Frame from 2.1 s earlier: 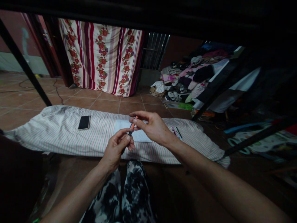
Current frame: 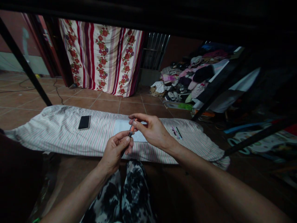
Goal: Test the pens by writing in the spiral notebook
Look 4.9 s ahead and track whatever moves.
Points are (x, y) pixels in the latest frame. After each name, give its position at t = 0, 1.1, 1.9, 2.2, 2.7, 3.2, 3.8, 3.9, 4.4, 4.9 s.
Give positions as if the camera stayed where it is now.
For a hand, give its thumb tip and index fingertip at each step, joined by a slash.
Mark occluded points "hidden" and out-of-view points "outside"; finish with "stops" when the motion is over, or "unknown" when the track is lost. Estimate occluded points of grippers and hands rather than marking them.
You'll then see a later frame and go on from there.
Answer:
black pen barrel: (129, 137) (128, 137) (127, 145) stops

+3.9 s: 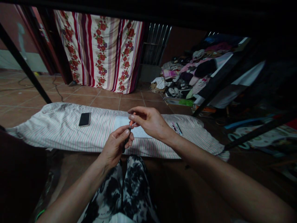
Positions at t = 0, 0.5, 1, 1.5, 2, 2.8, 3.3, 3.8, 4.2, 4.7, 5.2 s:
right hand: (130, 116)/(126, 114) (130, 117)/(126, 115) (130, 117)/(127, 116) (128, 118)/(126, 115) (128, 116)/(126, 115) (126, 115)/(127, 115) (126, 115)/(127, 116) (127, 116)/(127, 117) (127, 116)/(128, 119) (127, 118)/(129, 121) (129, 120)/(128, 122)

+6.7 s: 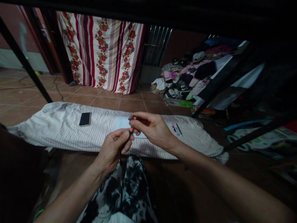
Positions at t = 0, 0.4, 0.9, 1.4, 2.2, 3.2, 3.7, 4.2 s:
black pen barrel: (126, 142) (126, 143) (128, 135) (128, 138) (128, 141) stops
left hand: (133, 132)/(135, 135) (133, 132)/(134, 136) (132, 128)/(134, 130) (132, 131)/(135, 131) (133, 133)/(134, 130) stops
right hand: (130, 123)/(129, 123) (130, 125)/(129, 124) (125, 118)/(129, 120) (127, 120)/(128, 121) (126, 122)/(130, 120) (129, 120)/(128, 121) (131, 117)/(126, 115) (132, 116)/(128, 114)

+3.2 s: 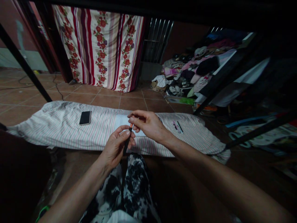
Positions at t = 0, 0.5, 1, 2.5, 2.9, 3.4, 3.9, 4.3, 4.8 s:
small orange and silver pen piece: (131, 124) (131, 122) (132, 121) (133, 130) (136, 129) (139, 128) (139, 126) (137, 127) (137, 127)
left hand: (132, 132)/(131, 128) (132, 132)/(132, 127) (131, 132)/(133, 127) (133, 131)/(133, 127) (133, 131)/(133, 127) (132, 133)/(134, 129) (135, 135)/(136, 132) stops
right hand: (129, 119)/(127, 119) (131, 116)/(126, 114) (131, 115)/(127, 113) (136, 129)/(127, 127) (133, 132)/(128, 128) (135, 128)/(131, 120) (139, 122)/(138, 116) (140, 125)/(137, 120) (139, 125)/(136, 121)

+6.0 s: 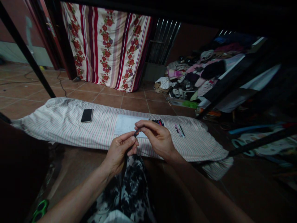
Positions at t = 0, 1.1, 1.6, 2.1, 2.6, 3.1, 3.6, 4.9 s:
black pen barrel: (131, 142) (131, 144) (131, 145) (132, 147) (132, 147) (125, 145) (127, 146) (124, 146)
small orange and silver pen piece: (139, 130) (136, 136) (134, 137) (133, 142) (133, 143) (129, 133) (128, 141) (126, 141)
left hand: (138, 137)/(140, 133) (136, 140)/(132, 138) (135, 143)/(130, 141) (137, 148)/(130, 144) (135, 147)/(134, 142) (128, 145)/(128, 140) (129, 148)/(127, 136) (127, 145)/(128, 140)
right hand: (142, 128)/(137, 127) (137, 131)/(133, 130) (135, 134)/(132, 135) (134, 140)/(139, 139) (128, 133)/(139, 139) (127, 137)/(122, 130) (129, 140)/(127, 139) (125, 137)/(129, 142)

